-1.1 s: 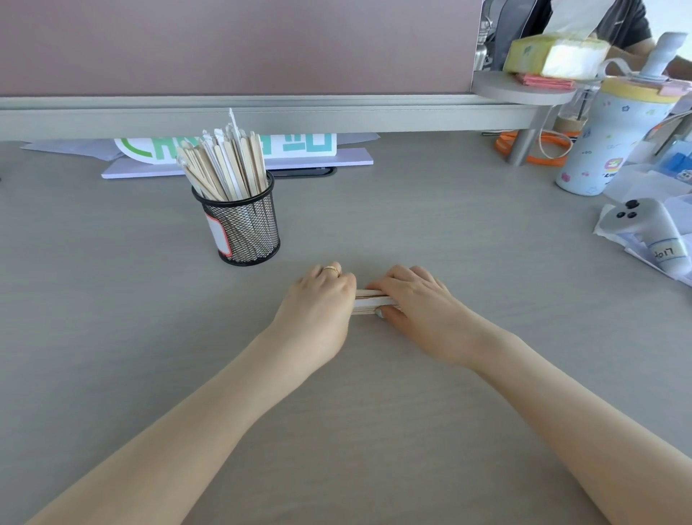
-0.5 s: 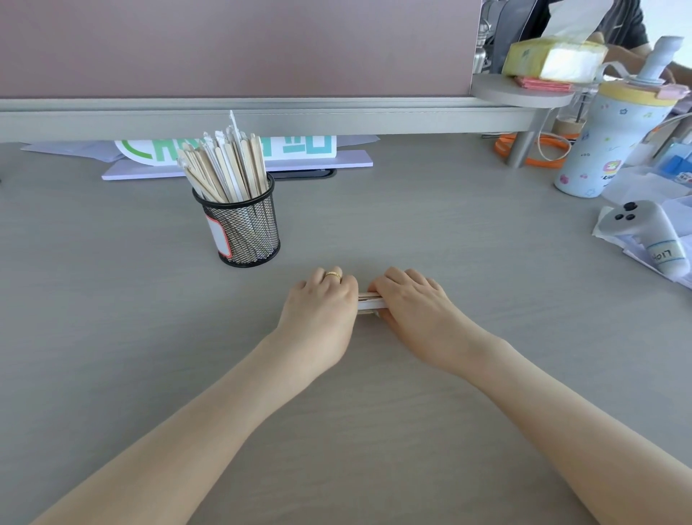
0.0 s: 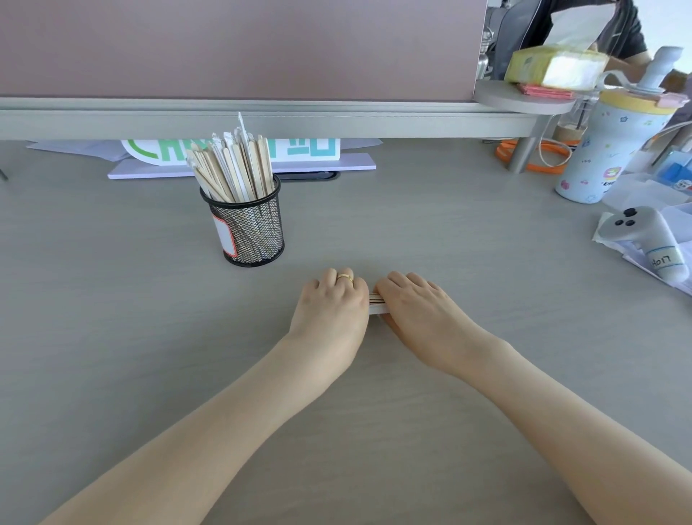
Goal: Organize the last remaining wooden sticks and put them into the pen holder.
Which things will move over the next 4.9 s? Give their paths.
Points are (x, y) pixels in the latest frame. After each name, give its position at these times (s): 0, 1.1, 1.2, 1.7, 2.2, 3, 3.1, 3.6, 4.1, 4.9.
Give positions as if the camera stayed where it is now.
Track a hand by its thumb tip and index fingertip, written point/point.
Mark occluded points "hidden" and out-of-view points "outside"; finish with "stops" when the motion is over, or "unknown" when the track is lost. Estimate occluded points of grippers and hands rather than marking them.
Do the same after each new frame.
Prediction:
bundle of wooden sticks: (377, 305) (427, 238) (431, 255) (447, 273) (436, 139) (312, 220) (313, 225) hidden hidden hidden
black mesh pen holder with sticks: (247, 221) (247, 221) (247, 221) (280, 235) (301, 248) (299, 250) (299, 251) (296, 245) (314, 254) (358, 198)
left hand: (332, 313)/(345, 324) (262, 205)/(168, 158) (268, 223)/(186, 173) (301, 255)/(253, 194) (318, 269)/(291, 219) (315, 269)/(295, 220) (315, 269)/(294, 220) (321, 273)/(285, 221) (311, 307)/(281, 236) (353, 226)/(340, 201)
right hand: (388, 299)/(378, 297) (394, 247)/(404, 266) (394, 251)/(403, 270) (420, 238)/(432, 263) (440, 88)/(437, 117) (286, 206)/(310, 208) (283, 202)/(307, 188) (301, 273)/(322, 239) (313, 292)/(338, 226) (366, 228)/(375, 206)

